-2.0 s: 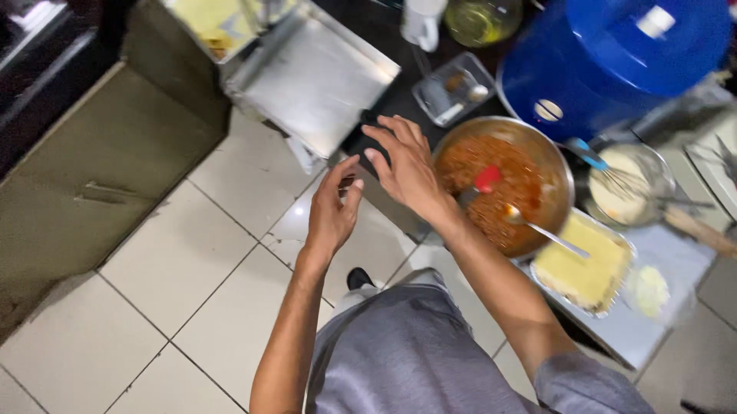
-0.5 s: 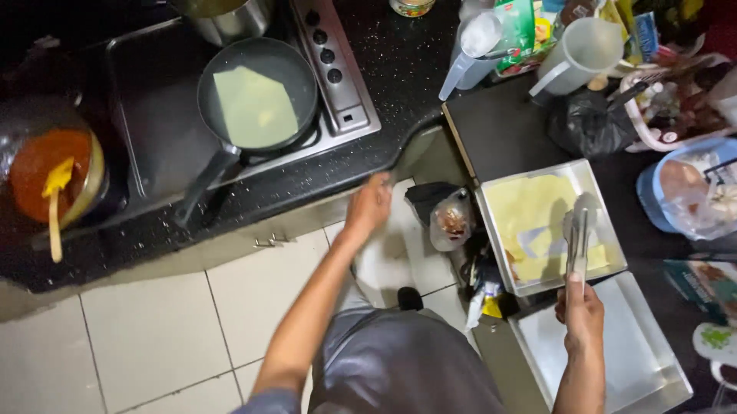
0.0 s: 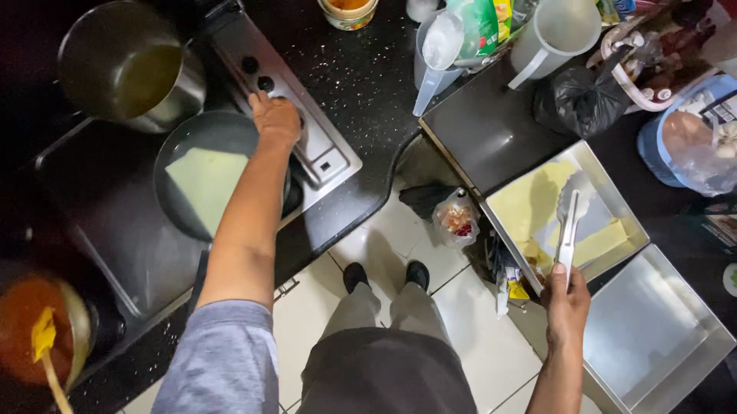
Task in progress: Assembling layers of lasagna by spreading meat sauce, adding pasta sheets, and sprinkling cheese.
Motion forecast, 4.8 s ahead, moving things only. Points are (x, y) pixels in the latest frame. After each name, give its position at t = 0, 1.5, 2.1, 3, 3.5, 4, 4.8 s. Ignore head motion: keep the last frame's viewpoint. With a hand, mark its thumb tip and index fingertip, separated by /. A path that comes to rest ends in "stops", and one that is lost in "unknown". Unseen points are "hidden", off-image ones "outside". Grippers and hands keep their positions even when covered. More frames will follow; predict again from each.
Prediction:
square metal tray of pasta sheets: (564, 221) (565, 232) (499, 234) outside outside outside outside
metal tongs: (569, 230) (631, 281) (647, 287) (236, 230) (213, 210) (212, 248) (206, 237)
softened lasagna sheet: (207, 184) (207, 184) (207, 184) (207, 184) (207, 184) (207, 184) (213, 234)
left hand: (288, 120)/(283, 113) (492, 200)/(469, 197) (419, 235)/(422, 230) outside outside outside outside
right hand: (561, 265)/(553, 270) (590, 306)/(590, 305) (623, 331)/(597, 318) (274, 230)/(280, 196) (233, 197)/(270, 164) (236, 226)/(269, 215) (232, 216)/(262, 220)

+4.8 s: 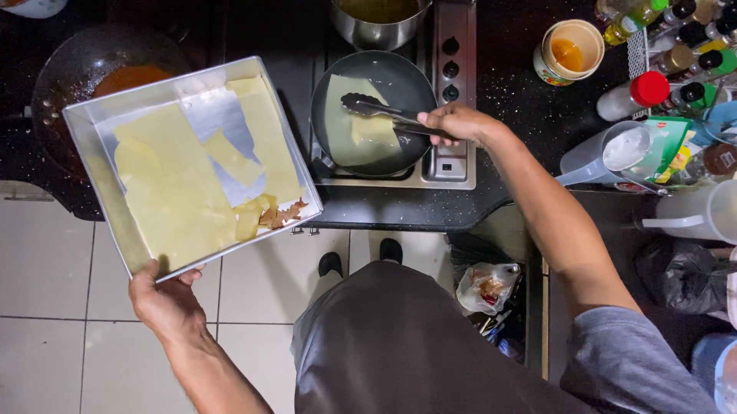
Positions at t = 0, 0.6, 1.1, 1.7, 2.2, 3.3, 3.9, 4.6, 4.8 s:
square metal tray of pasta sheets: (192, 168) (206, 173) (203, 176) (221, 168) (236, 167) (319, 182) (322, 176) (306, 164) (307, 167)
metal tongs: (394, 115) (382, 110) (381, 111) (387, 100) (395, 100) (328, 163) (336, 176) (340, 207) (346, 193)
softened lasagna sheet: (359, 121) (354, 119) (350, 114) (350, 99) (359, 92) (302, 167) (304, 168) (286, 198) (286, 192)
left hand: (149, 263)/(158, 246) (154, 264)/(164, 251) (154, 266)/(160, 250) (187, 257)/(184, 233) (216, 255)/(202, 236) (246, 250)/(255, 226) (246, 240)/(259, 224) (230, 239)/(241, 216) (230, 238)/(242, 215)
right hand: (418, 118)/(431, 137) (398, 111)/(407, 128) (397, 115)/(409, 127) (410, 110)/(417, 126) (420, 115)/(415, 123) (364, 180)/(365, 189) (374, 191)/(377, 194) (389, 222)/(386, 226) (388, 206)/(404, 226)

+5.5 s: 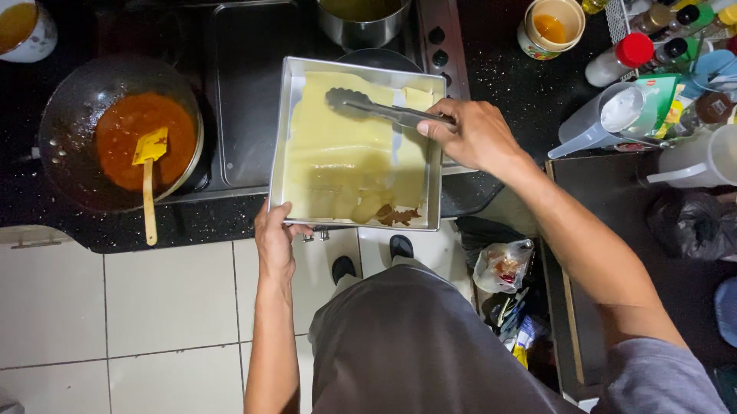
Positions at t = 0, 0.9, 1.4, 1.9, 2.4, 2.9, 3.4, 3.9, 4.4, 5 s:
square metal tray of pasta sheets: (358, 144) (351, 132) (355, 133) (359, 132) (361, 136) (428, 189) (515, 309) (537, 349) (551, 372) (568, 376)
metal tongs: (389, 112) (436, 153) (424, 157) (404, 166) (429, 180) (466, 193) (550, 340) outside outside outside
softened lasagna sheet: (340, 129) (342, 120) (344, 124) (345, 125) (352, 132) (462, 285) stops
left hand: (285, 203)/(296, 189) (278, 193)/(289, 179) (280, 194)/(291, 180) (285, 192)/(295, 176) (285, 193)/(296, 180) (346, 214)/(355, 203) (471, 285)/(476, 275) (506, 324)/(500, 323) (527, 342)/(519, 340) (531, 358)/(528, 346)
right hand: (424, 125)/(432, 117) (486, 161)/(494, 172) (469, 167)/(473, 174) (445, 176)/(455, 190) (482, 197)/(482, 207) (512, 231)/(528, 194) (588, 386)/(613, 386) outside outside outside

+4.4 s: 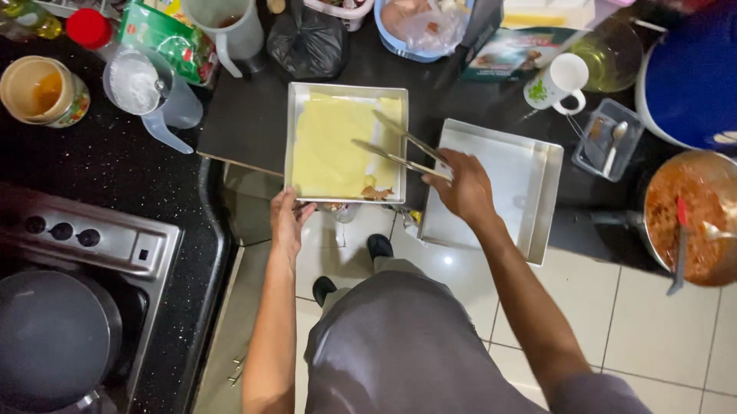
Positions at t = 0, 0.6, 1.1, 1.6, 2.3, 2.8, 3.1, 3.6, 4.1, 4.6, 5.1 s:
square metal tray of pasta sheets: (347, 143) (350, 125) (350, 125) (350, 125) hidden hidden hidden hidden hidden hidden hidden
metal tongs: (405, 149) (394, 105) (394, 105) (394, 105) hidden hidden hidden hidden hidden hidden hidden
left hand: (290, 188)/(299, 185) (299, 194)/(299, 183) (458, 234)/(461, 250) (490, 204)/(500, 216) outside outside outside outside outside outside outside
right hand: (427, 177)/(441, 152) (433, 148)/(451, 115) (553, 273)/(575, 255) (674, 337)/(690, 323) outside outside outside outside outside outside outside

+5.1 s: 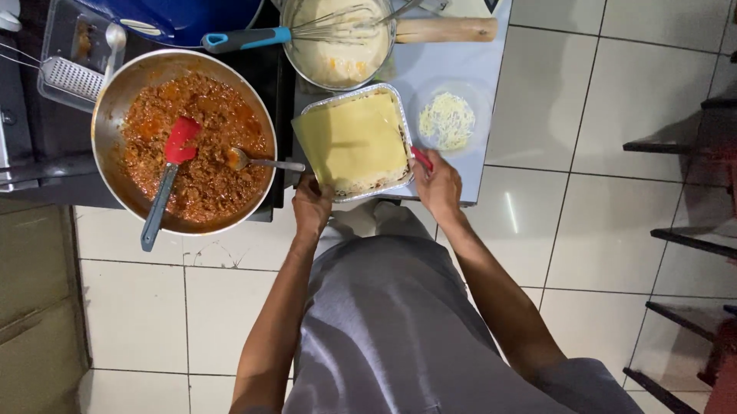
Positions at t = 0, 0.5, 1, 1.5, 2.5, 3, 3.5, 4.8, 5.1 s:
foil pan of lasagna: (356, 143) (358, 139) (350, 135) (353, 131) (347, 130) stops
red-handled knife: (415, 153) (381, 156) (370, 152) (360, 160) (335, 154) (341, 172) (346, 193) (328, 118) (324, 114)
left hand: (325, 182)/(319, 177) (321, 147)/(310, 139) (305, 135)/(295, 123) (300, 126)/(291, 119) (299, 115)/(302, 114) (299, 116)/(302, 115) (299, 117)/(303, 115) (303, 125)/(305, 131) (304, 126)/(306, 129)
right hand: (412, 162)/(421, 158) (394, 178)/(392, 175) (383, 169)/(381, 166) (375, 176)/(373, 168) (345, 170)/(341, 151) (354, 190)/(349, 171) (362, 209)/(355, 191) (350, 120)/(345, 110) (343, 114)/(338, 104)

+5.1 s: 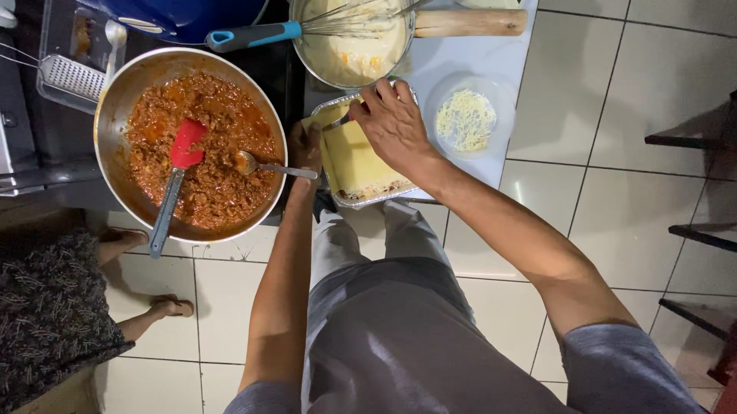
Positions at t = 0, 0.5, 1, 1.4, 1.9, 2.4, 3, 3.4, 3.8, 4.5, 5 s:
red-handled knife: (346, 120) (349, 110) (352, 110) (364, 102) (410, 133) (485, 100) (485, 107) stops
narrow strip of pasta: (319, 147) (316, 145) (312, 144) (309, 139) (318, 140) (346, 166) (347, 162) (347, 165) (368, 163) (374, 168) (376, 176)
left hand: (316, 123)/(317, 126) (315, 125)/(316, 124) (311, 126)/(312, 126) (311, 124)/(312, 126) (319, 140)/(313, 135) (350, 168)/(344, 163) (344, 168)/(337, 167) (337, 172)/(330, 167) (337, 175)/(333, 165) (340, 175)/(337, 171) (343, 180)/(340, 175)
right hand: (366, 119)/(361, 107) (369, 112)/(361, 96) (376, 113)/(370, 101) (381, 106)/(377, 93) (431, 143)/(428, 133) (488, 126)/(495, 114) (406, 155)/(402, 140) (373, 147)/(347, 152) (402, 154)/(396, 149) (407, 160)/(407, 155) (409, 167)/(412, 158)

